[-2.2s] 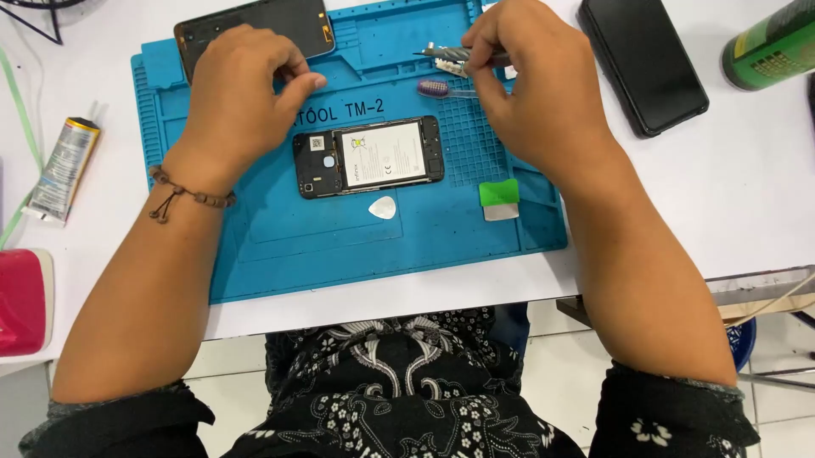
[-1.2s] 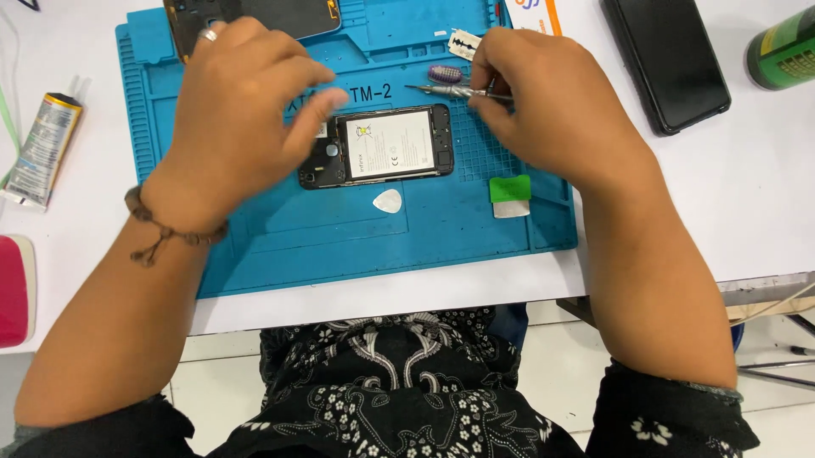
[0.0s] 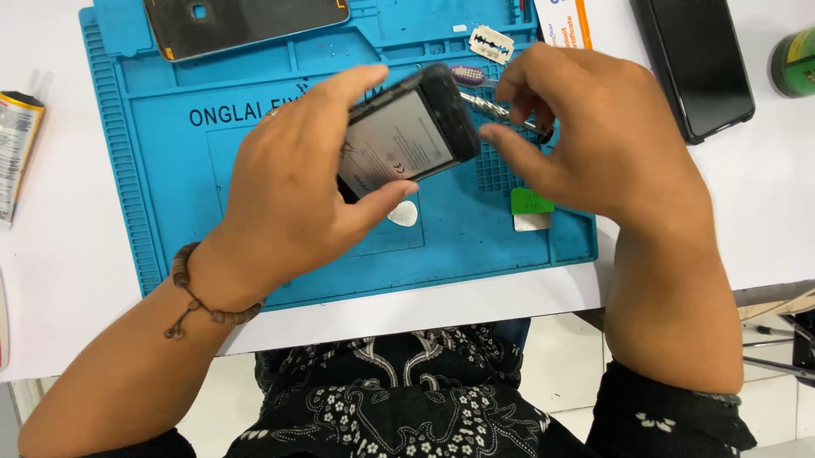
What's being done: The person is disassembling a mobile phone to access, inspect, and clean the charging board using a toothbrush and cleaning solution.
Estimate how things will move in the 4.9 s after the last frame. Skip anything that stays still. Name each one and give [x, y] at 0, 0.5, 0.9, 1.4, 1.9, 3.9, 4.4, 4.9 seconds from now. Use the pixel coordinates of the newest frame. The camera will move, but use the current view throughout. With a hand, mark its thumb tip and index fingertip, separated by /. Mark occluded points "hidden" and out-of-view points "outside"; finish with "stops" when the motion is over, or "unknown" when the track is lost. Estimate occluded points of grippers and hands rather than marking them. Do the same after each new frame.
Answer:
silver precision screwdriver: [499, 113] [490, 107] [482, 102] stops
opened phone with white battery: [392, 136] [391, 152] [330, 126] [346, 145] [387, 180] [269, 203] [257, 200] hidden
thin metal opening pick: [404, 214] [403, 213] [403, 212] [437, 188] [498, 144] hidden hidden [497, 186]
black plastic speaker cover: [451, 112] [409, 89] [313, 42] [349, 99] [395, 158] hidden hidden hidden
left hand: [412, 188]/[379, 75] [402, 171]/[370, 119] [328, 121]/[301, 65] [336, 156]/[311, 94] [386, 196]/[354, 139] [283, 130]/[271, 107] [272, 139]/[262, 117] unknown
right hand: [496, 135]/[510, 103] [434, 167]/[450, 116] [409, 228]/[417, 186] [439, 170]/[448, 169] [493, 131]/[495, 129] [470, 185]/[463, 187] [489, 195]/[480, 200] [513, 205]/[504, 211]

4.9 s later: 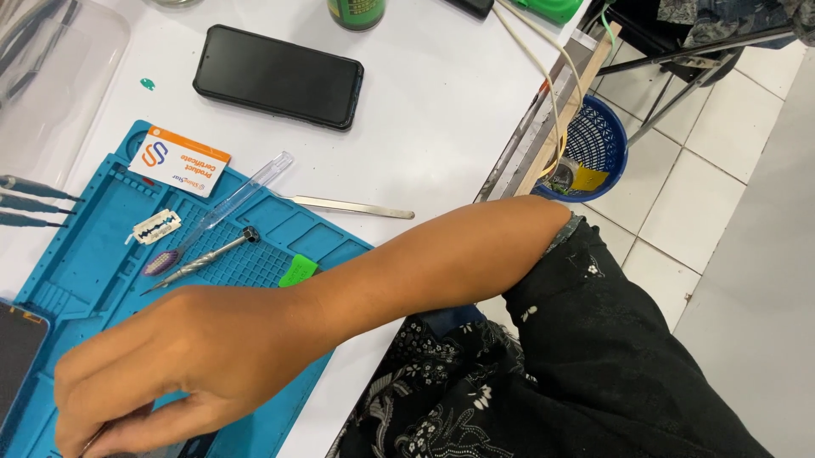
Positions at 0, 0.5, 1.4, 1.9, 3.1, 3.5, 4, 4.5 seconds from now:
thin metal opening pick: [94, 440] [97, 439] [105, 443] [150, 360] hidden hidden hidden hidden
black plastic speaker cover: hidden hidden outside outside outside outside outside [87, 457]
small green charging board: hidden hidden hidden hidden hidden hidden outside [46, 448]
right hand: [101, 452]/outside [93, 452]/outside [105, 438]/[96, 445] [157, 350]/[155, 362] [111, 425]/[87, 417] [112, 422]/[92, 415] [110, 411]/[106, 420] [133, 393]/[117, 408]

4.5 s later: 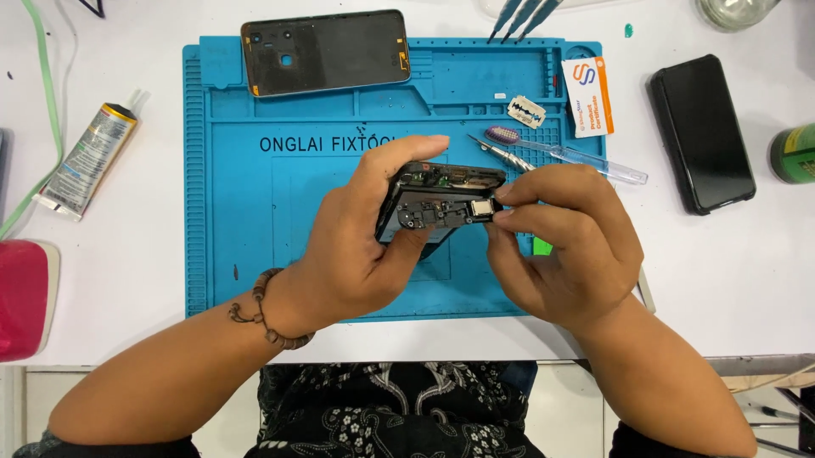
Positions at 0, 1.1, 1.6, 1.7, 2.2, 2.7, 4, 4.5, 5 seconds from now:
opened phone with white battery: [436, 204] [421, 225] [393, 237] [390, 235] [395, 231] [405, 233] [433, 238] [433, 238] [419, 237]
black plastic speaker cover: [444, 212] [443, 183] [432, 206] [429, 209] [425, 219] [430, 228] [448, 231] [449, 233] [442, 227]
left hand: [433, 213]/[440, 146] [415, 191]/[435, 137] [415, 207]/[439, 164] [413, 208]/[438, 159] [403, 209]/[416, 206] [409, 218]/[419, 210] [424, 228]/[435, 218] [425, 230]/[435, 218] [418, 221]/[423, 203]
right hand: [501, 213]/[510, 217] [490, 199]/[502, 188] [450, 235]/[450, 225] [448, 237]/[447, 230] [440, 243]/[445, 229] [459, 208]/[478, 203] [454, 198]/[454, 202] [452, 202]/[457, 206] [452, 206]/[441, 202]

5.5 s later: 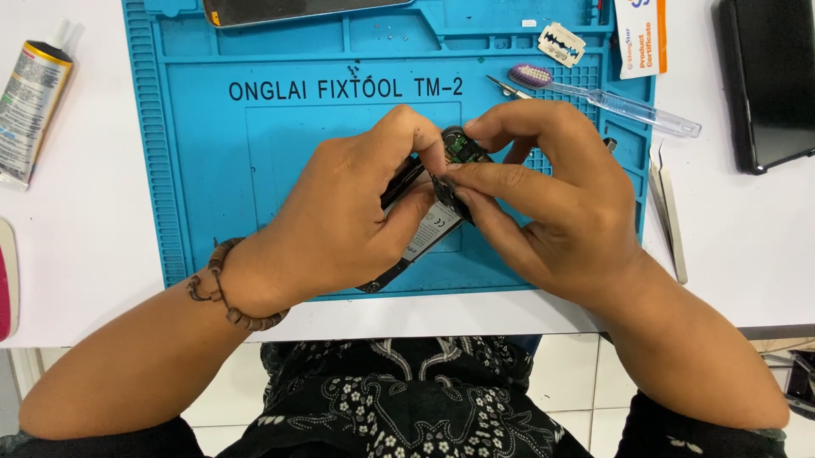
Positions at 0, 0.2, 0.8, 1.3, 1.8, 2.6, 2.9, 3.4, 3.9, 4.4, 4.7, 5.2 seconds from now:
silver precision screwdriver: [513, 92] [513, 92] [513, 92] [513, 92] [513, 92] [573, 95] [534, 100] [490, 105] [493, 119] [466, 110] [485, 121] [504, 126]
opened phone with white battery: [424, 214] [426, 215] [443, 183] [437, 174] [414, 172] [394, 170] [393, 171] [387, 171] [389, 169] [387, 170] [398, 175] [399, 180]
black plastic speaker cover: [451, 198] [454, 205] [427, 211] [392, 257] stops
small green charging board: [461, 149] [468, 160] [482, 135] [484, 126] [465, 149] [445, 160] stops
left hand: [426, 187]/[433, 170] [426, 190]/[432, 173] [418, 206]/[453, 146] [457, 232]/[462, 125] [411, 215]/[449, 135] [398, 206]/[426, 142] [399, 192]/[427, 140] [400, 174]/[428, 133] [395, 168]/[416, 144] [403, 187]/[417, 145] [412, 204]/[426, 153] [404, 224]/[432, 146]
right hand: [464, 173]/[450, 168] [486, 167]/[484, 149] [499, 151]/[506, 116] [498, 144]/[497, 119] [585, 82]/[604, 60] [564, 101]/[604, 83] [550, 92]/[567, 84] [498, 91]/[557, 74] [475, 105]/[525, 82] [474, 121]/[487, 83] [453, 125]/[506, 106] [456, 147]/[524, 104]

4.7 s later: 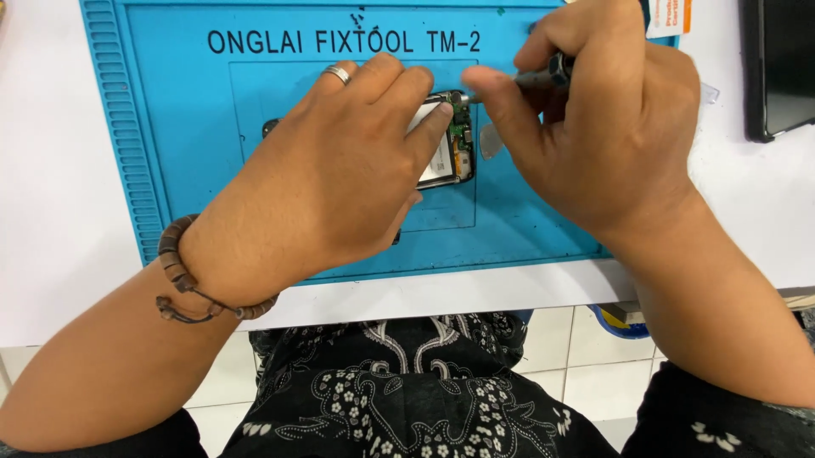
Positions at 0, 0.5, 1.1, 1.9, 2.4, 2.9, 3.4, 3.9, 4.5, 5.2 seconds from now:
silver precision screwdriver: [528, 80] [555, 94] [536, 93] [548, 98] [557, 91] [601, 57] [560, 51] [548, 67] [536, 84] [536, 84]
opened phone with white battery: [395, 145] [397, 155] [396, 156] [395, 156] [395, 156] [395, 156] [392, 157] [395, 158] [396, 160] [427, 111]
small green charging board: [460, 129] [460, 129] [460, 129] [460, 129] [460, 129] [460, 129] [460, 129] [460, 129] [460, 129] [504, 72]
left hand: [411, 181]/[430, 117] [404, 210]/[442, 111] [408, 213]/[440, 111] [406, 204]/[440, 110] [405, 197]/[439, 112] [402, 200]/[440, 112] [401, 202]/[440, 113] [404, 204]/[443, 112] [396, 201]/[428, 127] [449, 157]/[471, 62]
right hand: [471, 82]/[543, 55] [477, 115]/[577, 54] [491, 88]/[555, 66] [508, 92]/[575, 63] [527, 99]/[581, 49] [550, 30]/[622, 18] [564, 60]/[557, 37] [532, 110]/[489, 34] [562, 106]/[547, 54] [501, 114]/[539, 88]

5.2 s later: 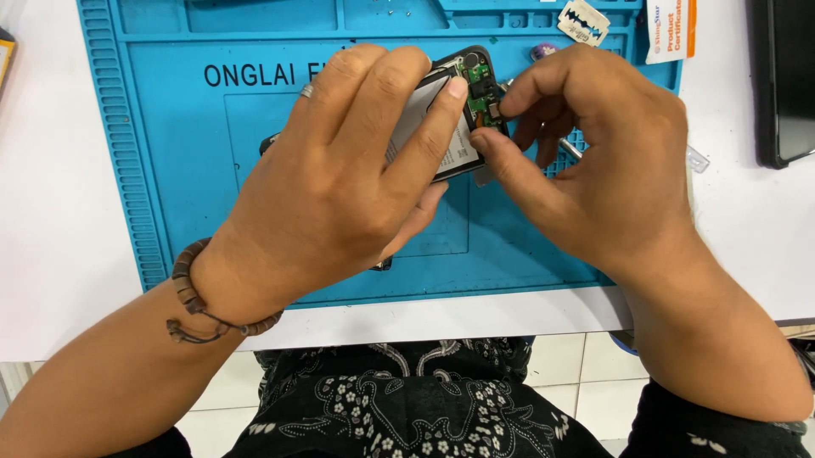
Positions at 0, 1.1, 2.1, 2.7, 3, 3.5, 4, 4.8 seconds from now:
opened phone with white battery: [420, 130] [414, 162] [415, 177] stops
small green charging board: [485, 97] [510, 93] [462, 189] [473, 165] [478, 160] [479, 148] [479, 154] [474, 185]
left hand: [440, 170]/[455, 88] [420, 196]/[471, 118] [471, 216]/[466, 166] [465, 183]/[460, 143] [471, 174]/[464, 142] [480, 170]/[466, 137] [481, 177]/[468, 142] [477, 198]/[463, 154]
right hand: [485, 132]/[516, 110] [519, 98]/[588, 68] [497, 187]/[562, 198] [515, 167]/[591, 188] [521, 151]/[599, 159] [520, 141]/[595, 142] [508, 138]/[586, 120] [532, 160]/[599, 195]

